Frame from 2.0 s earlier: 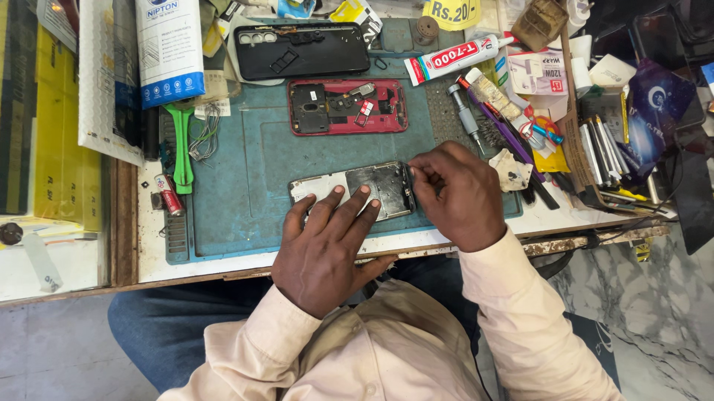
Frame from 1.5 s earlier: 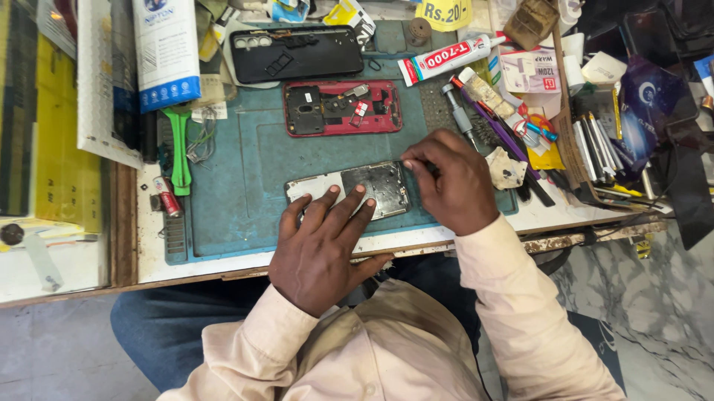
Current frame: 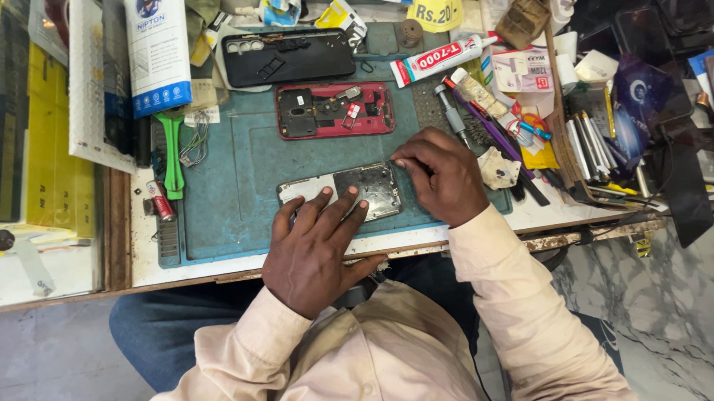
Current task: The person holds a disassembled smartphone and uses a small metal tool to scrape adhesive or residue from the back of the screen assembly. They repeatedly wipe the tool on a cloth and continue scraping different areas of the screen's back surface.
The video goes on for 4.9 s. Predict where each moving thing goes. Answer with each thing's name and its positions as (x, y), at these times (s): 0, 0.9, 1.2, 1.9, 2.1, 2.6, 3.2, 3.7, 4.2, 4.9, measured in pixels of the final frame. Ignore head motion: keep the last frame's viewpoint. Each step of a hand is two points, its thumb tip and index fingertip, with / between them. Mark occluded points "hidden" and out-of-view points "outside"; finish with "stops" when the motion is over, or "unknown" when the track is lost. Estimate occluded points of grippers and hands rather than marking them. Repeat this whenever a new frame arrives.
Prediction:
small thin metal scraping blade: (393, 162) (398, 167) (392, 168) (391, 169) (389, 168) (386, 168) (376, 171) (383, 171) (378, 169) (367, 174)
right hand: (402, 162)/(398, 155) (408, 168)/(405, 162) (403, 167)/(400, 162) (400, 168)/(398, 162) (398, 168)/(395, 162) (396, 169)/(393, 164) (390, 173)/(385, 167) (396, 173)/(390, 167) (390, 171)/(387, 165) (380, 175)/(376, 169)

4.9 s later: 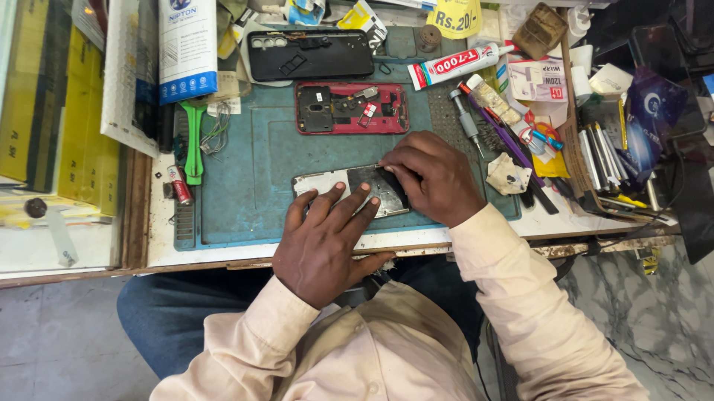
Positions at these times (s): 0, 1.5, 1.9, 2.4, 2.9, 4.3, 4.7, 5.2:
small thin metal scraping blade: (379, 166) (358, 164) (362, 164) (362, 163) (361, 163) (358, 165) (341, 170) (344, 167)
right hand: (391, 168)/(388, 162) (370, 165)/(366, 161) (374, 166)/(371, 160) (373, 165)/(369, 160) (373, 166)/(370, 162) (379, 175)/(365, 164) (364, 180)/(349, 170) (363, 175)/(353, 167)

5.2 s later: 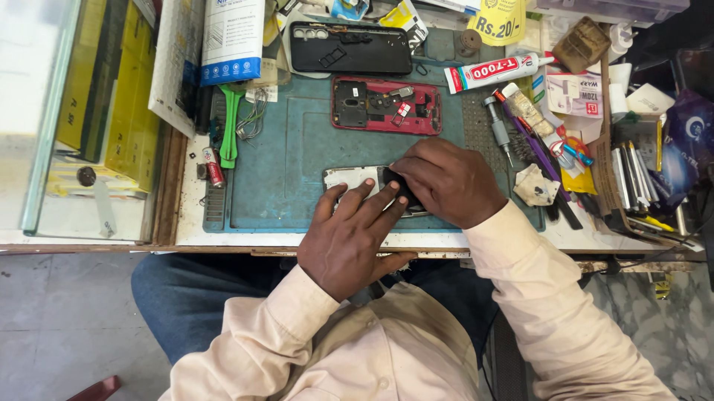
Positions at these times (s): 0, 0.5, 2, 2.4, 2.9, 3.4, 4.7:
right hand: (405, 177)/(398, 168) (408, 176)/(400, 166) (391, 176)/(380, 168) (390, 174)/(380, 165) (365, 181)/(354, 171) (355, 178)/(345, 170) (414, 185)/(406, 174)

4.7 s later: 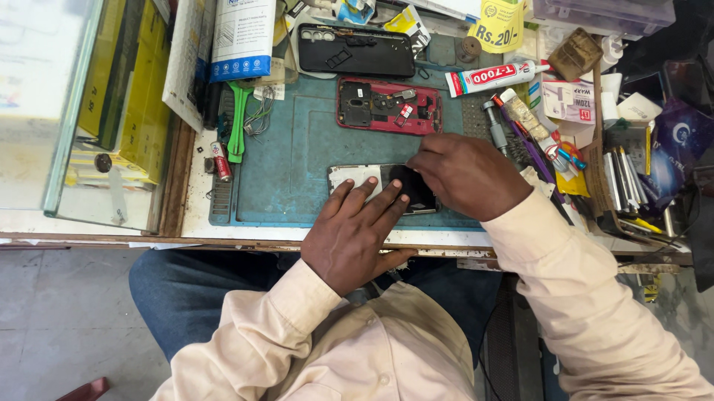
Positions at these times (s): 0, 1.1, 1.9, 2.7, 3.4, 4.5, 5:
small thin metal scraping blade: hidden (420, 163) (397, 147) (408, 151) (410, 149) (399, 148) (393, 148)
left hand: (410, 252)/(402, 197) (403, 246)/(396, 189) (387, 231)/(379, 176) stops
right hand: (422, 176)/(413, 165) (424, 168)/(429, 166) (403, 153)/(408, 156) (411, 158)/(417, 163) (412, 155)/(419, 162) (401, 156)/(411, 164) (395, 155)/(404, 161)

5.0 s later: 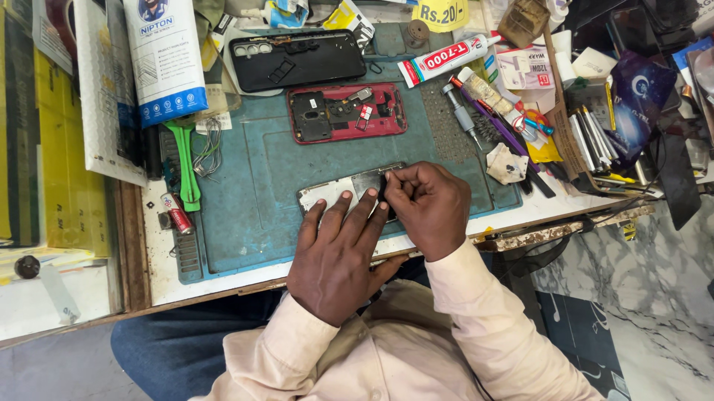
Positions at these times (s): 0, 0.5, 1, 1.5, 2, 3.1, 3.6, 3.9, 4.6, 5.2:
small thin metal scraping blade: (386, 173) (399, 170) (393, 172) (395, 174) (398, 169) (401, 171) (446, 172) (458, 181) stops
purple toothbrush: (499, 127) (499, 127) (499, 127) (499, 127) (499, 127) (499, 127) (499, 127) (499, 127) (482, 86) (482, 160)
left hand: (399, 259)/(380, 204) (399, 262)/(381, 207) (400, 262)/(382, 207) (400, 264)/(380, 209) (401, 262)/(383, 207) (400, 263)/(382, 208) (412, 267)/(391, 209) (419, 276)/(397, 216) (424, 282)/(404, 224) (423, 280)/(399, 222)
right hand: (388, 177)/(398, 182) (397, 172)/(409, 181) (395, 176)/(404, 182) (394, 177)/(406, 185) (398, 173)/(409, 182) (401, 172)/(413, 182) (464, 177)/(458, 166) (541, 151)/(540, 141) (507, 105)/(511, 104) (464, 173)/(466, 167)

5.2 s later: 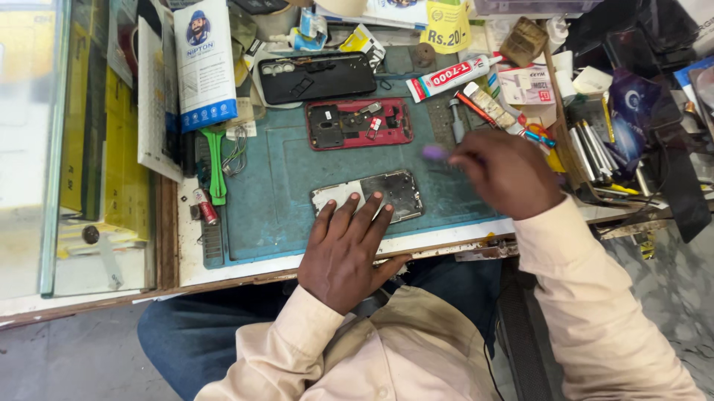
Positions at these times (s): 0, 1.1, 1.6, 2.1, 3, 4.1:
small thin metal scraping blade: (438, 170) hidden hidden hidden (453, 188) (430, 193)
purple toothbrush: (469, 159) (476, 172) (448, 169) (505, 140) (482, 146) (482, 146)
left hand: (405, 260)/(385, 207) (404, 263)/(386, 207) (408, 265)/(390, 209) (409, 266)/(390, 212) (415, 275)/(401, 221) (408, 274)/(382, 219)
right hand: (443, 164)/(445, 159) (434, 185)/(441, 180) (419, 180)/(426, 172) (512, 145)/(513, 137) (458, 192)/(459, 186) (434, 200)/(434, 191)

